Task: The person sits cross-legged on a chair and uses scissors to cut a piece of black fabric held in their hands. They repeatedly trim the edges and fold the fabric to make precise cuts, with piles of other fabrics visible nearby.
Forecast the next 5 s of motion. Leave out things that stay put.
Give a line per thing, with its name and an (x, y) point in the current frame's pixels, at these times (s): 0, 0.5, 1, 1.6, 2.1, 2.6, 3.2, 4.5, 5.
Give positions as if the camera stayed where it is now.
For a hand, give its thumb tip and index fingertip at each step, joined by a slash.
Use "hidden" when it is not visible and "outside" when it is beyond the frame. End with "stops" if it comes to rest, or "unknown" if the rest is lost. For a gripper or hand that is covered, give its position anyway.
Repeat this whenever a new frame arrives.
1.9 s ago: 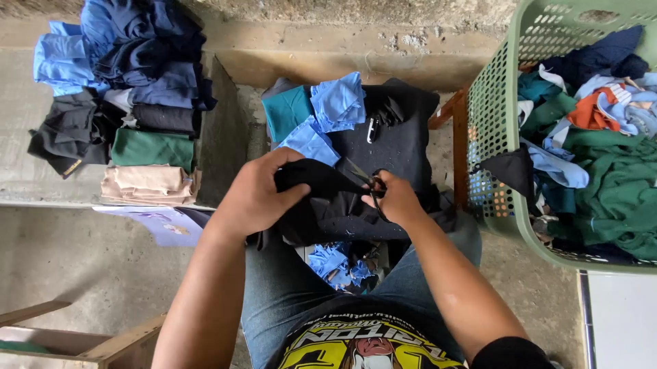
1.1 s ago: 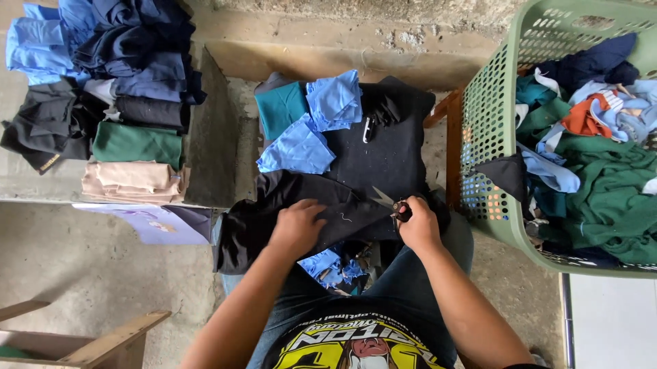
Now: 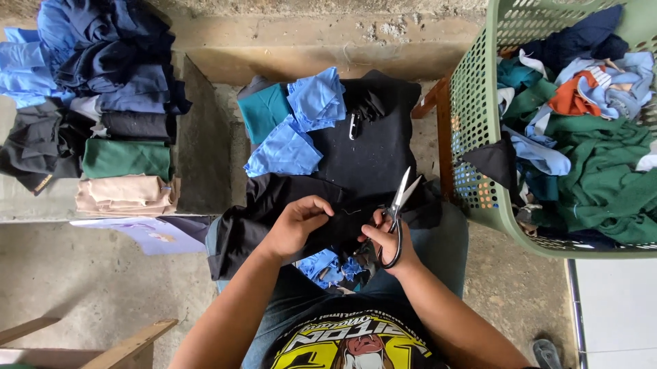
black-handled scissors: (395, 213) (429, 195) (427, 180) (422, 151) (395, 186) (375, 199) (402, 184) (349, 184) (366, 222)
black fabric strip: (347, 228) (361, 223) (357, 211) (348, 199) (328, 205) (333, 207) (324, 203) (309, 206) (289, 224)
left hand: (325, 218)/(332, 213) (337, 228)/(345, 201) (325, 205)/(326, 211) (315, 218)/(317, 215) (267, 207)/(255, 183) (299, 231)/(287, 229) (271, 200)/(279, 187) (285, 197)/(291, 192) (230, 186)/(236, 186)
right hand: (362, 228)/(377, 224) (395, 215)/(412, 213) (389, 200)/(405, 194) (393, 164)/(406, 160) (376, 194)/(388, 192) (365, 216)/(377, 213) (377, 184)/(389, 188) (339, 211)/(352, 191) (347, 255)/(358, 243)

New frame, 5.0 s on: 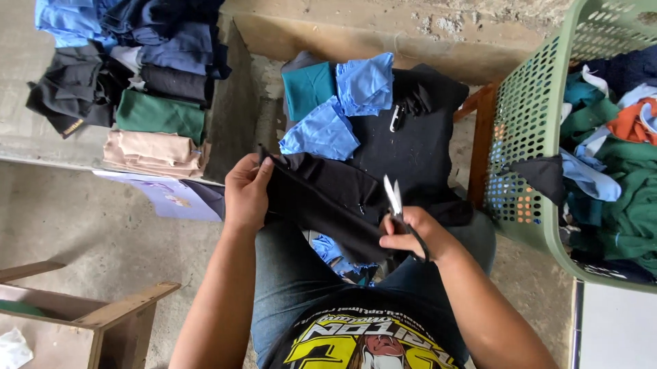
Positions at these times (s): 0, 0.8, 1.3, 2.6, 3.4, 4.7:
black-handled scissors: (399, 217) (403, 193) (405, 205) (392, 201) (414, 164) (407, 249)
black fabric strip: (323, 207) (345, 191) (339, 194) (357, 204) (393, 197) (353, 224)
left hand: (271, 159)/(276, 160) (318, 196)/(300, 188) (297, 191)/(294, 191) (352, 187)/(348, 181) (378, 202)/(385, 194) (341, 206)/(339, 210)
right hand: (375, 247)/(388, 237) (396, 205)/(403, 204) (398, 222)/(403, 219) (374, 213)/(388, 206) (408, 178)/(411, 174) (414, 282)/(390, 259)

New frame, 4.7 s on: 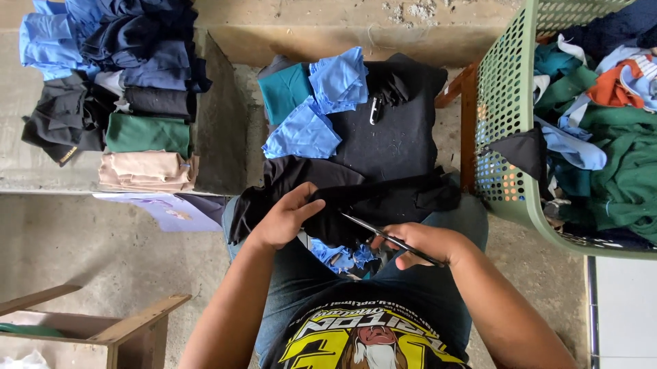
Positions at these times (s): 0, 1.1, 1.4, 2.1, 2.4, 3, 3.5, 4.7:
black-handled scissors: (388, 238) (316, 246) (307, 238) (299, 233) (302, 227) (311, 229) (323, 233) (364, 173)
black fabric strip: (334, 218) (324, 217) (322, 219) (329, 231) (337, 225) (330, 219) (328, 223) (335, 204)
left hand: (321, 202)/(319, 206) (315, 199)/(308, 210) (312, 197)/(308, 212) (345, 232)/(344, 228) (340, 214)/(341, 222) (335, 212)/(330, 224) (332, 213)/(322, 220) (330, 188)/(332, 191)
right hand: (394, 270)/(375, 250) (358, 252)/(337, 247) (352, 247)/(344, 256) (351, 259)/(352, 259) (380, 246)/(340, 247) (373, 254)/(340, 252) (345, 267)/(354, 265) (349, 205)/(345, 209)

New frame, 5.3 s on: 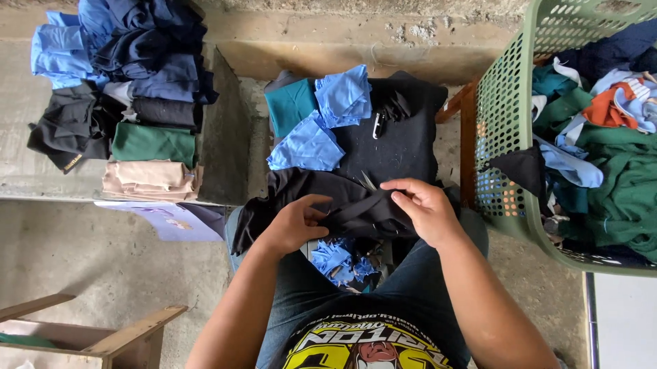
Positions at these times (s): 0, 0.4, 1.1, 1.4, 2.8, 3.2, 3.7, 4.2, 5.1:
black-handled scissors: (372, 186) (372, 186) (372, 186) (372, 186) (372, 186) (372, 186) (372, 186) (372, 186) (414, 177)
black fabric strip: (361, 212) (361, 197) (359, 193) (367, 195) (354, 214) (355, 212) (388, 202) (401, 94) (399, 109)
left hand: (326, 232)/(328, 197) (318, 202)/(319, 185) (303, 178)/(315, 179) (327, 198)/(320, 179) (329, 203)/(329, 204) (342, 212)/(349, 204) (322, 228)/(315, 212) (315, 237)/(310, 211) (330, 231)/(331, 224)
right hand: (396, 199)/(388, 188) (405, 197)/(402, 174) (408, 175)/(408, 171) (411, 177)/(413, 168) (386, 203)/(383, 196) (345, 231)/(354, 208) (396, 195)/(394, 187) (392, 124)/(387, 102) (391, 223)/(391, 189)

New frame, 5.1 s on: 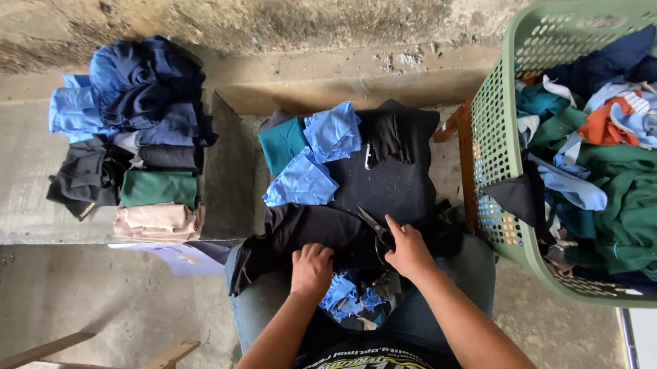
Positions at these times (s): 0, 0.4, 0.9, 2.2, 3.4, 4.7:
black-handled scissors: (378, 230) (398, 234) (395, 238) (342, 265) (335, 266) (357, 259)
black fabric scrap: (439, 230) (371, 254) (337, 242) (330, 257) (321, 262) (341, 262)
left hand: (331, 262)/(332, 254) (335, 274)/(333, 269) (275, 238)/(272, 238) (337, 271)/(346, 259) (320, 274)/(322, 246) (319, 240)/(322, 249)
right hand: (392, 252)/(390, 217) (385, 251)/(409, 224) (398, 244)/(402, 227) (347, 268)/(350, 241) (356, 262)/(355, 236) (369, 247)/(375, 228)

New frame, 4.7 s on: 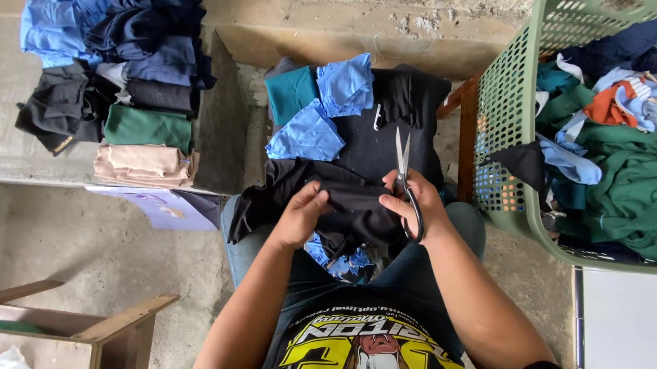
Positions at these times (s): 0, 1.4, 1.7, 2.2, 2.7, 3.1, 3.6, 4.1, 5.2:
black-handled scissors: (403, 182) (398, 170) (393, 181) (354, 199) (379, 221) (381, 216) (406, 235) (385, 245) (368, 245)
black fabric scrap: (354, 208) (341, 199) (336, 198) (336, 223) (348, 231) (347, 224) (340, 224) (337, 220) (330, 235)
left hand: (326, 190)/(329, 199) (308, 177)/(319, 160) (317, 185)/(319, 159) (329, 250)/(331, 222) (344, 237)/(339, 232) (333, 225)/(330, 194) (329, 250)/(344, 205) (336, 256)/(350, 207) (344, 238)/(348, 227)
right hand: (380, 198)/(387, 180) (379, 178)/(387, 165) (376, 187)/(383, 177) (340, 210)/(345, 207) (358, 243)/(368, 225) (367, 226)/(372, 222) (406, 273)/(387, 221) (389, 289)/(358, 229) (399, 290)/(367, 259)

